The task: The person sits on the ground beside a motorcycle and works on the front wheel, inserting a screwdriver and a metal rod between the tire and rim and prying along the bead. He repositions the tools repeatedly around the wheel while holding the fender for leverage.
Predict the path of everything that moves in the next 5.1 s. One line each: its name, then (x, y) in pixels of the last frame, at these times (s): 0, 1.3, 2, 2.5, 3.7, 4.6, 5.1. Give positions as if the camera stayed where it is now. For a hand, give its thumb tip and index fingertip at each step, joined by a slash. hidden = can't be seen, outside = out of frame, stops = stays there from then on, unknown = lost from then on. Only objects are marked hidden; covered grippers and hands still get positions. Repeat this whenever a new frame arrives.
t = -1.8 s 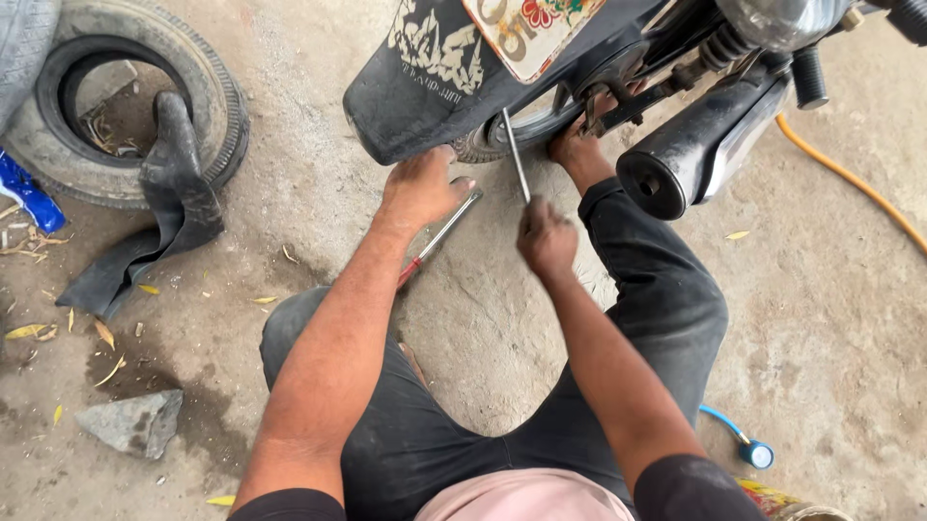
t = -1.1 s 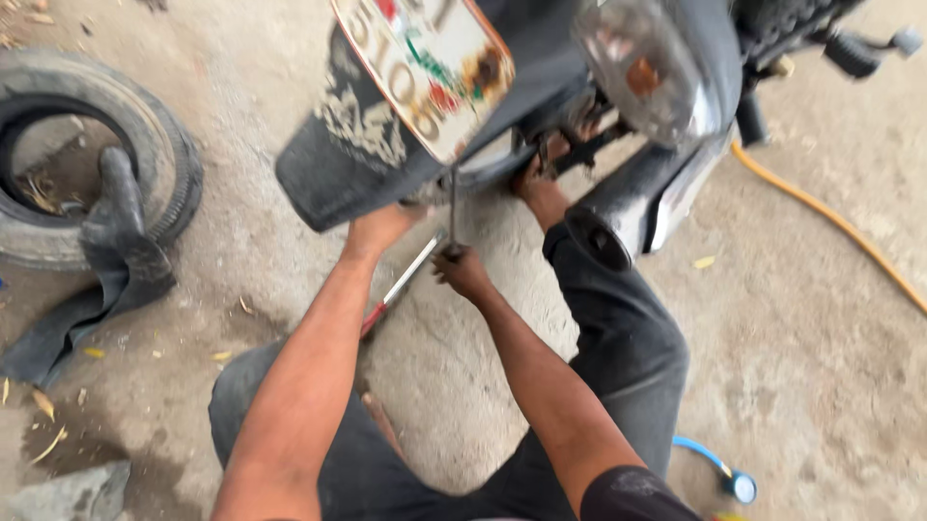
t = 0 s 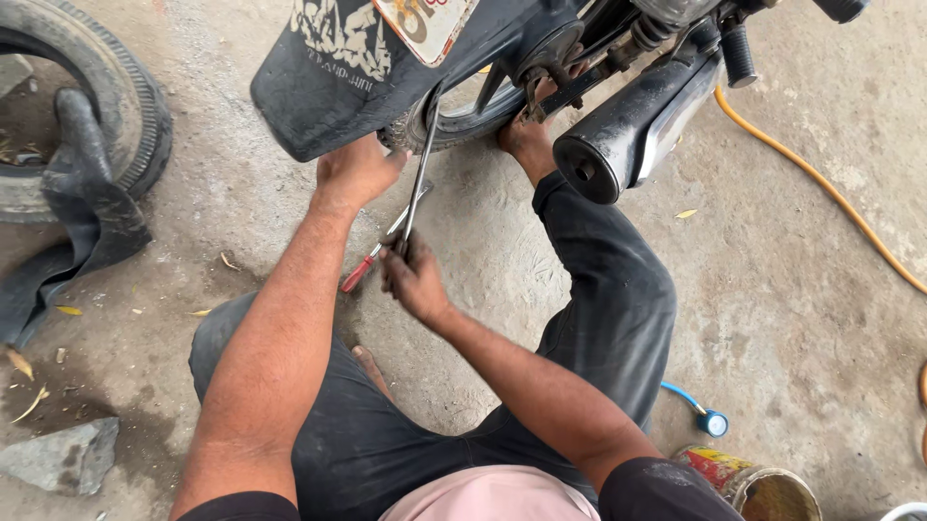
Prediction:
metal tire lever: (420, 177) (398, 169) (459, 175) (492, 134) (480, 119) (447, 127) (410, 163)
left hand: (410, 155)/(380, 112) (386, 203)/(378, 190) (416, 210)/(389, 188) (398, 217)/(372, 182) (434, 121)/(406, 83) (412, 123)/(383, 82) (416, 190)/(393, 157)
right hand: (380, 246)/(383, 240) (371, 207)/(358, 203) (448, 232)/(457, 232) (505, 146)/(506, 135) (471, 128)/(484, 140) (396, 164)/(399, 183) (368, 228)/(364, 235)

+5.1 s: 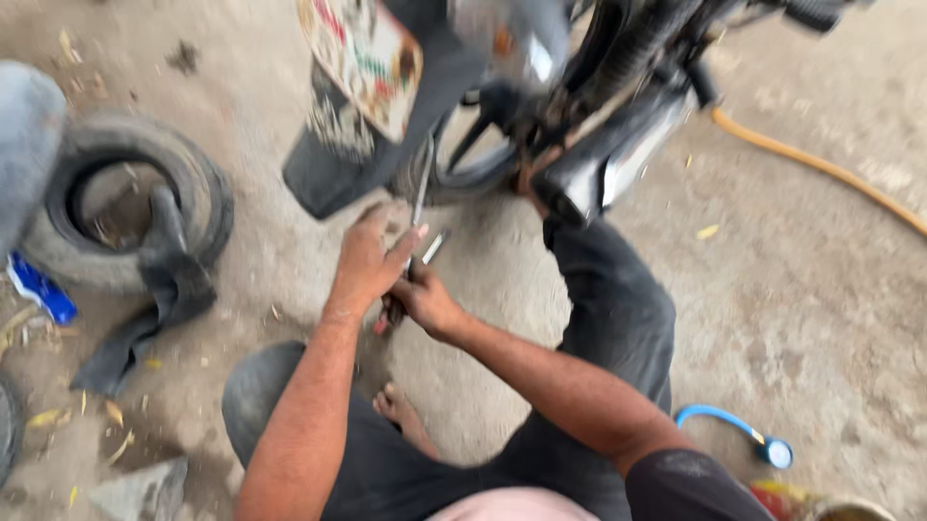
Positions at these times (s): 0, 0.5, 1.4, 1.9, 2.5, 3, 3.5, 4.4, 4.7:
metal tire lever: (419, 210) (401, 201) (422, 207) (378, 193) (420, 176) (439, 209) (479, 181) (516, 274) (519, 279)
left hand: (422, 231)/(403, 206) (388, 254)/(374, 222) (419, 229)/(421, 199) (331, 189)/(331, 162) (422, 224)/(427, 190) (453, 239)/(453, 231) (519, 207)/(505, 214) (538, 339)/(520, 318) (460, 258)/(450, 257)
right hand: (386, 269)/(384, 276) (378, 238)/(365, 244) (468, 226)/(457, 242) (480, 252)/(476, 267) (530, 246)/(514, 258) (534, 244)/(528, 253) (572, 252)/(567, 264) (517, 278)/(510, 293) (512, 283)/(507, 281)

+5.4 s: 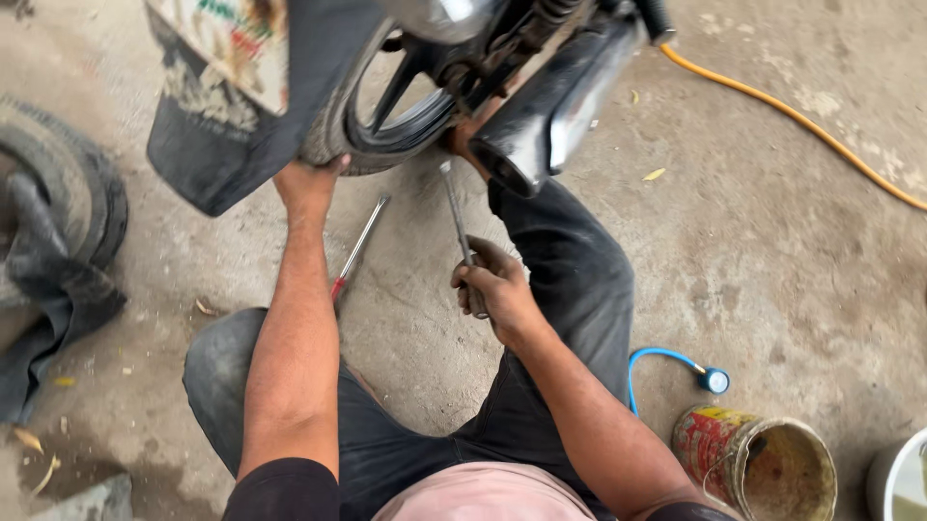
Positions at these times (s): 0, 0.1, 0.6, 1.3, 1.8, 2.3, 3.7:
metal tire lever: (462, 239) (463, 232) (435, 234) (432, 232) (400, 193) (360, 177) (266, 215)
left hand: (354, 148)/(297, 115) (351, 144)/(298, 116) (342, 120)/(316, 109) (363, 171)/(298, 128) (409, 220)/(372, 159) (373, 163)/(361, 132) (300, 177)/(308, 182)
right hand: (466, 270)/(465, 240) (468, 270)/(465, 236) (448, 288)/(451, 240) (448, 289)/(444, 233) (414, 235)/(409, 191) (316, 268)/(326, 220) (224, 279)/(258, 242)

